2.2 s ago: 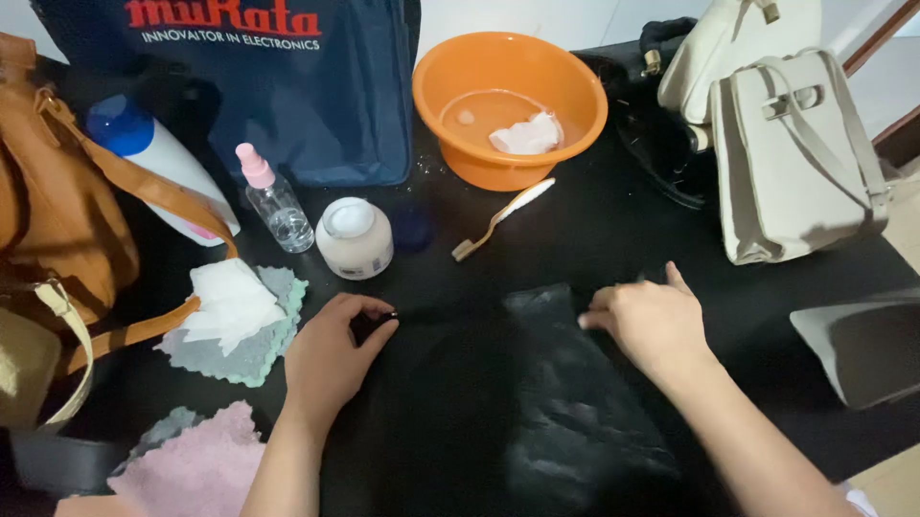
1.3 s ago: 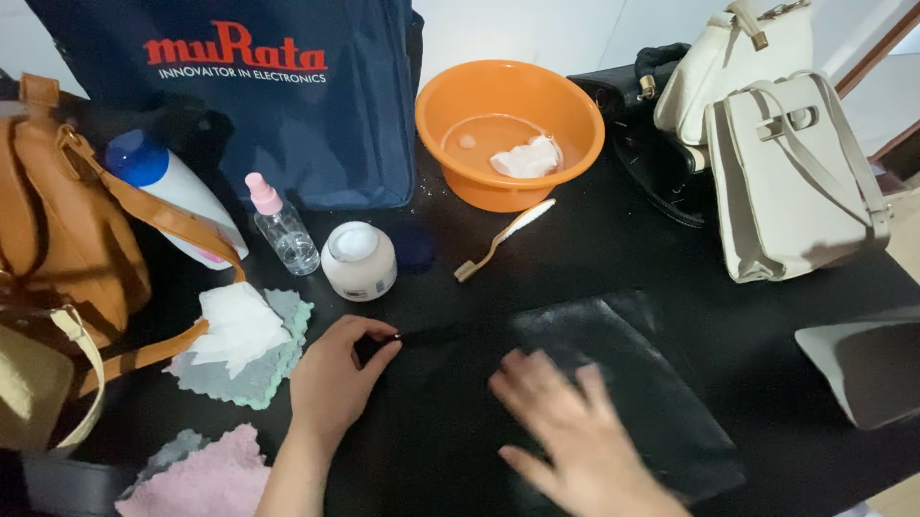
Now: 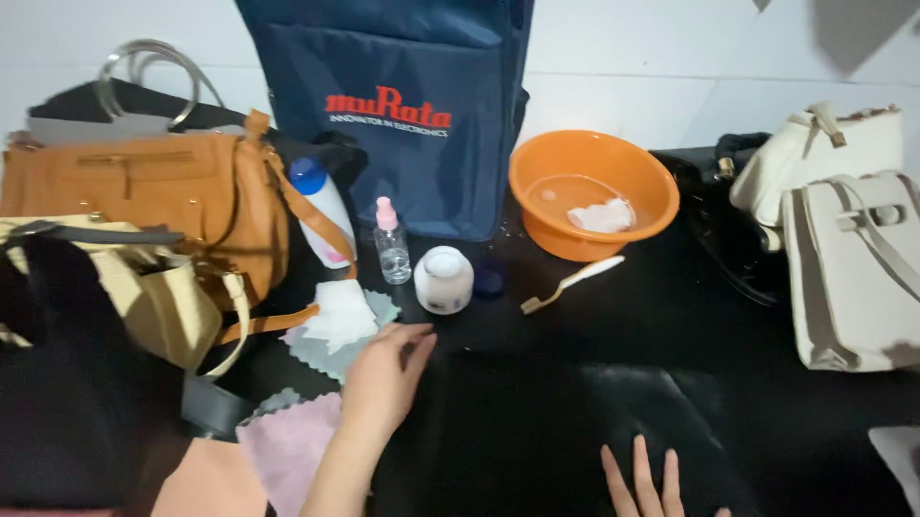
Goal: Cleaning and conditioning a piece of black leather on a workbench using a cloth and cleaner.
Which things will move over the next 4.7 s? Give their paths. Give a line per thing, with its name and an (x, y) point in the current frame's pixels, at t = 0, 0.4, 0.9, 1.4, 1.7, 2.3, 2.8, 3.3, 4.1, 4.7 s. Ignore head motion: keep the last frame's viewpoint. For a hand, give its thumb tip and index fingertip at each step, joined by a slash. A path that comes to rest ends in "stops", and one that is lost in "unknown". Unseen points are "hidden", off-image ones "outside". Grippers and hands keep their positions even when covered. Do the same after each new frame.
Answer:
black leather pouch: (575, 452) (575, 452) (575, 452) (575, 452) (575, 452) (579, 432) (543, 435) (557, 431) (572, 430) (577, 427)
pink and grey scalloped cloth: (295, 448) (316, 478) (512, 483) (552, 464) (706, 463) (604, 426) (647, 402) (612, 394) (483, 439) (492, 463)
left hand: (428, 343)/(427, 331) (337, 429)/(333, 424) (508, 426)/(518, 432) (491, 427)/(506, 423) (455, 438)/(467, 429) (454, 481)/(452, 428) (439, 489)/(432, 460) (420, 480)/(420, 448) (434, 489)/(413, 443) (441, 410)/(441, 367)
right hand: outside/(595, 452) (552, 464)/(579, 402) (530, 502)/(522, 476) (560, 457)/(561, 419) (723, 400)/(698, 410) (577, 423)/(566, 369) (598, 400)/(611, 341) (544, 375)/(593, 334) (448, 496)/(419, 436) outside/(422, 492)

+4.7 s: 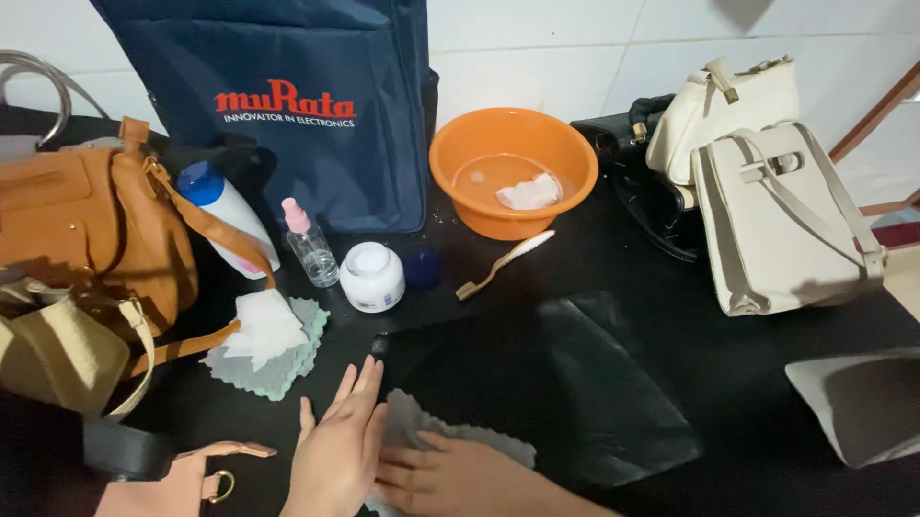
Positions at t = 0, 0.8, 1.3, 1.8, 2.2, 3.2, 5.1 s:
pink and grey scalloped cloth: (438, 452) (539, 450) (674, 389) (530, 346) (424, 355) (422, 400) hidden
left hand: (382, 407)/(380, 364) (410, 435)/(374, 368) (413, 435)/(378, 366) (397, 423)/(369, 359) (387, 429)/(363, 376) (378, 404)/(357, 363) (373, 378)/(378, 348)
right hand: outside/(369, 495) (562, 466)/(516, 428) (645, 398)/(657, 348) (534, 395)/(530, 340) (356, 416)/(380, 337) (375, 487)/(359, 436) unknown

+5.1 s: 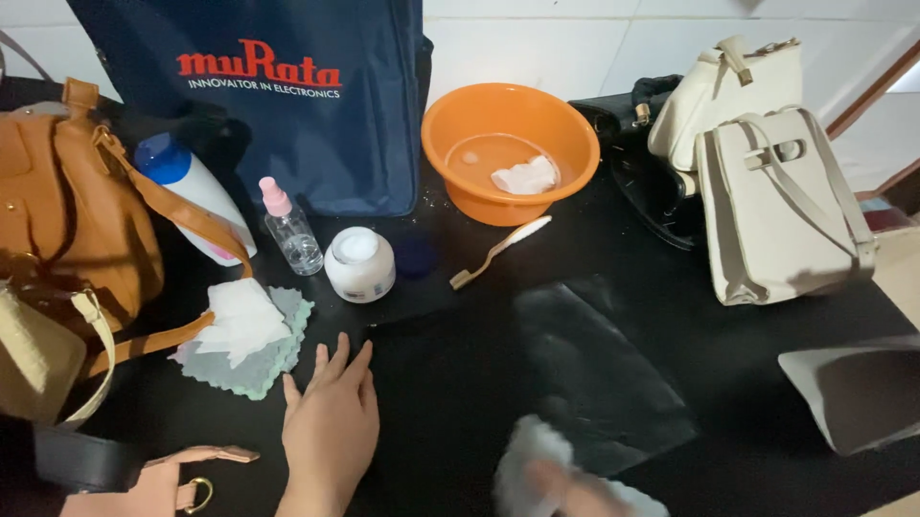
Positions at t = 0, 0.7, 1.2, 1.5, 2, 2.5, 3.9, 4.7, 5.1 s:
pink and grey scalloped cloth: hidden (532, 362) (657, 363) (529, 437) (644, 367) (441, 351) outside outside (253, 467)
left hand: (367, 377)/(371, 344) (442, 476)/(379, 359) (443, 476)/(378, 357) (445, 468)/(379, 355) (447, 471)/(386, 355) (357, 363)/(333, 326) (355, 426)/(437, 407) outside (177, 491)/(184, 418)

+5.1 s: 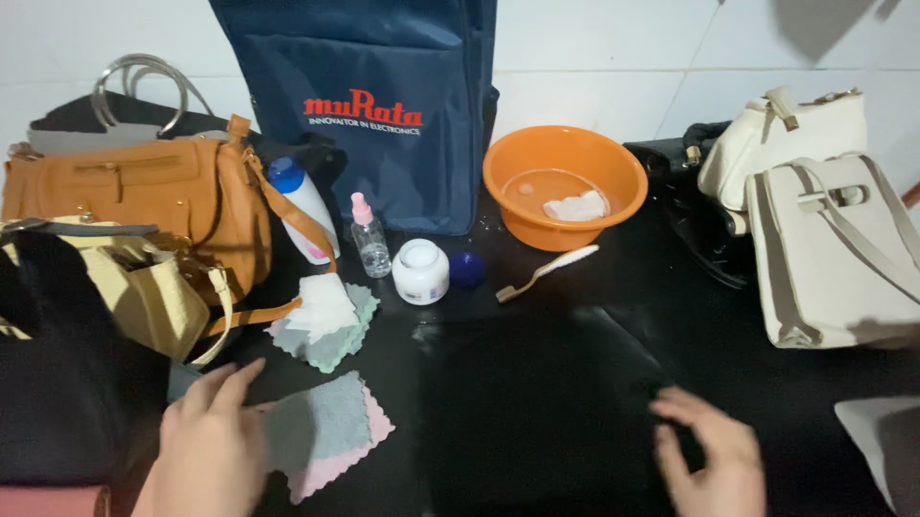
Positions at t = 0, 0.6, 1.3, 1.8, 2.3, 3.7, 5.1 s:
black leather pouch: (553, 405) (548, 394) (605, 397) (560, 401) stops
white cream jar: (420, 273) (420, 273) (420, 273) (416, 259) (444, 284) (434, 273) (434, 273)
left hand: (263, 417)/(274, 364) (578, 464)/(557, 391) (410, 354)/(458, 337) (440, 281)/(379, 249) (467, 300)/(424, 260) (422, 291)/(419, 290) (445, 328)/(443, 316)
right hand: (660, 433)/(657, 402) (664, 440)/(689, 442) (530, 444)/(511, 403) unknown

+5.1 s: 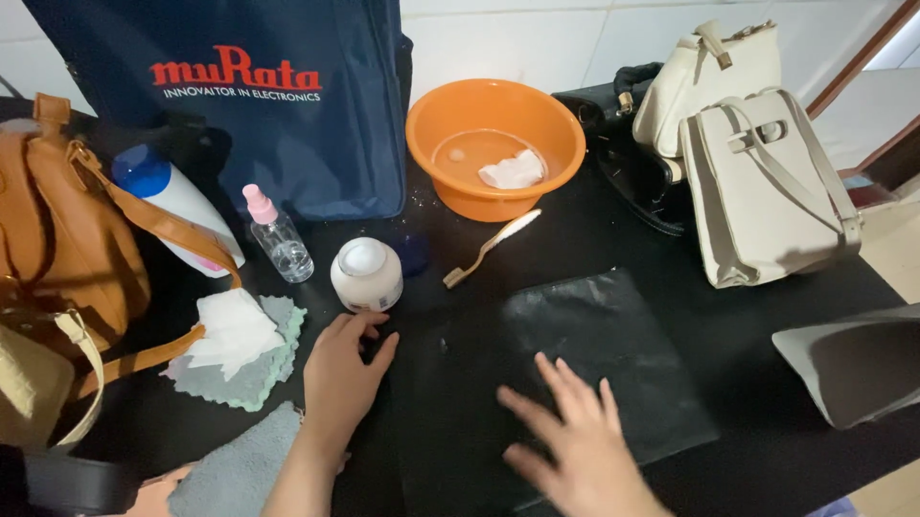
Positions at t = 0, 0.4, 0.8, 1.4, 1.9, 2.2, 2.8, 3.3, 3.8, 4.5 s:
right hand: (511, 456)/(504, 393) (572, 435)/(553, 436) (609, 509)/(612, 409) (534, 408)/(592, 384) (394, 311)/(378, 217) (373, 293)/(351, 227) (381, 296)/(375, 249) (566, 382)/(543, 347) (631, 414)/(618, 363) (483, 445)/(516, 358)

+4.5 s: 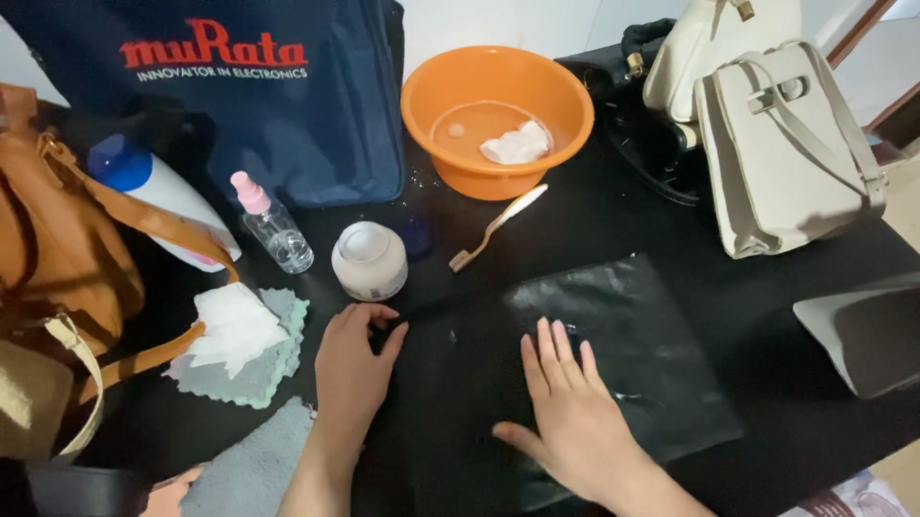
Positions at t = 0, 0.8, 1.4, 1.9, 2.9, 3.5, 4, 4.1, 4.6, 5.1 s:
black leather pouch: (558, 381) (549, 355) (547, 348) (545, 344) (552, 347) (567, 354) (572, 353) (572, 352) (560, 355) (562, 346)
left hand: (401, 327)/(395, 320) (472, 435)/(401, 327) (464, 466)/(399, 323) (467, 464)/(401, 326) (469, 462)/(407, 329) (471, 460)/(422, 327) (472, 461)/(414, 317) (473, 467)/(417, 319) (395, 332)/(409, 315) (401, 328)/(409, 315)
right hand: (494, 426)/(525, 339) (512, 472)/(483, 422) (548, 494)/(510, 477) (489, 465)/(475, 375) (554, 299)/(578, 245) (637, 351)/(649, 292) (504, 427)/(515, 344) (466, 420)/(474, 348) (422, 440)/(413, 356) (409, 415)/(426, 327)

